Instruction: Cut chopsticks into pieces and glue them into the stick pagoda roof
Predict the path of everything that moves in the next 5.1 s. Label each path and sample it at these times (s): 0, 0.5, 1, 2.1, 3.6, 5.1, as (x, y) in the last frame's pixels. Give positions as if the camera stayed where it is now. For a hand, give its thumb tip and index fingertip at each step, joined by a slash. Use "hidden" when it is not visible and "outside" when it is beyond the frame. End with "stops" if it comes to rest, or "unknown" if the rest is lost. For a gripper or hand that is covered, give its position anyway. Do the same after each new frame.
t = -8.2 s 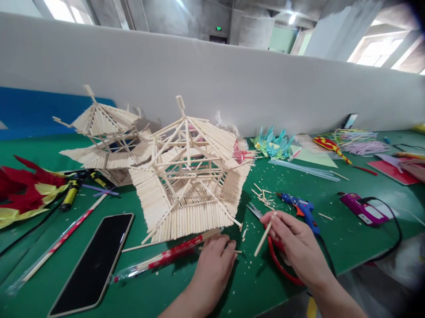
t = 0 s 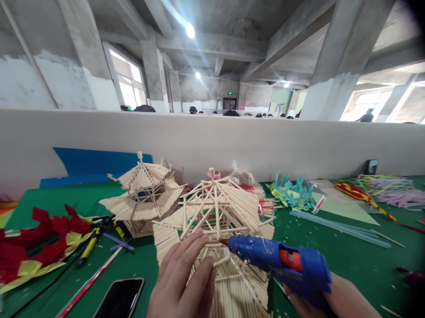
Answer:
blue hot glue gun: (286, 263) (341, 237) (348, 273) hidden (295, 256) hidden
cut wooden chopstick piece: (211, 246) (215, 268) (235, 289) (215, 215) stops
left hand: (203, 270)/(214, 262) (199, 280)/(208, 273) (239, 290)/(243, 304) (210, 223)/(217, 211) (217, 242)/(212, 222) (217, 238)/(215, 231)
right hand: (279, 273)/(256, 256) (336, 264)/(325, 260) (352, 280)/(358, 289) (240, 223)/(244, 233) (231, 212)/(238, 220) (225, 212)/(232, 225)

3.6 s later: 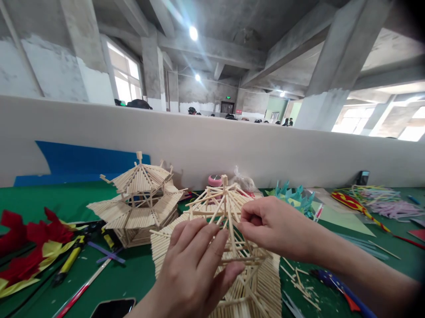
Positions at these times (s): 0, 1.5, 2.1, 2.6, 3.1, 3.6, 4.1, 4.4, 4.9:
left hand: (235, 261)/(230, 237) (234, 256)/(233, 248) (233, 253)/(239, 241) (232, 253)/(237, 244) (234, 254)/(239, 243) (230, 254)/(237, 241) (230, 253)/(234, 241) stops
right hand: (249, 225)/(258, 235) (243, 226)/(251, 242) (246, 228)/(246, 240) (243, 222)/(249, 239) (239, 220)/(245, 235) stops

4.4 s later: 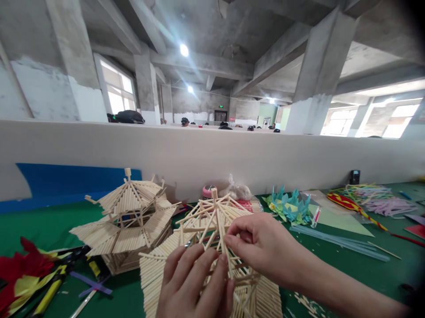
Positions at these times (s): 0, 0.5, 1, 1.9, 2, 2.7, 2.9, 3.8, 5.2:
left hand: (221, 273)/(226, 261) (222, 272)/(227, 262) (221, 275)/(226, 263) (221, 271)/(225, 259) (221, 271)/(225, 259) (224, 276)/(228, 260) (224, 280)/(230, 265) stops
right hand: (233, 238)/(235, 252) (232, 240)/(236, 254) (232, 239)/(238, 256) (230, 237)/(237, 254) (230, 236)/(239, 255) (253, 220)/(246, 220) (252, 231)/(240, 225) (226, 231)/(223, 245) (227, 231)/(225, 251)

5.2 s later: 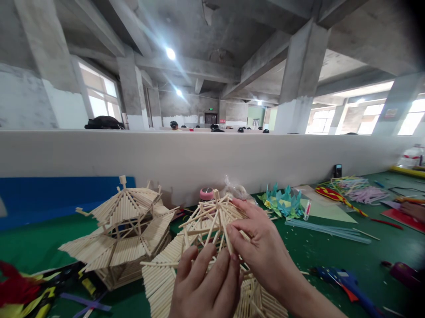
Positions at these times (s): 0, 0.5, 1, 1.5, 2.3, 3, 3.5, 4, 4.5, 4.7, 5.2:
left hand: (236, 272)/(238, 263) (237, 270)/(239, 263) (217, 246)/(225, 221) (225, 238)/(228, 212) (222, 241)/(224, 214) (221, 242)/(224, 215) (220, 242)/(224, 215) (240, 277)/(234, 243) (230, 270)/(232, 244) (232, 270)/(233, 244) (234, 267)/(234, 245)
right hand: (231, 228)/(231, 247) (232, 228)/(229, 244) (231, 227)/(225, 236) (234, 227)/(228, 240) (231, 227)/(227, 241) (232, 226)/(228, 241) (234, 226)/(226, 239) (235, 230)/(230, 241) (237, 231)/(228, 242) (235, 232)/(228, 241) (241, 239)/(229, 239)

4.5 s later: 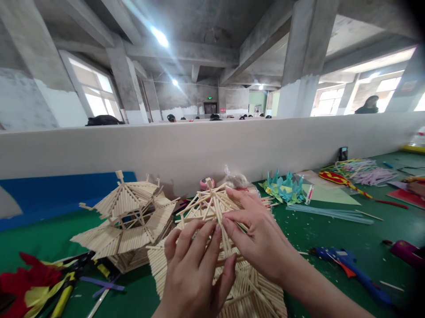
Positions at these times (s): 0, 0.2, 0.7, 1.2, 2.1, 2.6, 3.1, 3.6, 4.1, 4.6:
left hand: (223, 255)/(224, 231) (225, 255)/(224, 231) (226, 252)/(225, 232) (227, 253)/(227, 237) (223, 253)/(222, 234) (221, 255)/(222, 238) (221, 253)/(223, 237) stops
right hand: (228, 219)/(221, 229) (227, 220)/(221, 228) (232, 227)/(221, 227) (232, 224)/(220, 228) (233, 229)/(223, 219) (233, 227)/(224, 227) (232, 228)/(221, 227) (234, 228)/(221, 225) (223, 219)/(214, 211) (224, 220)/(216, 208)

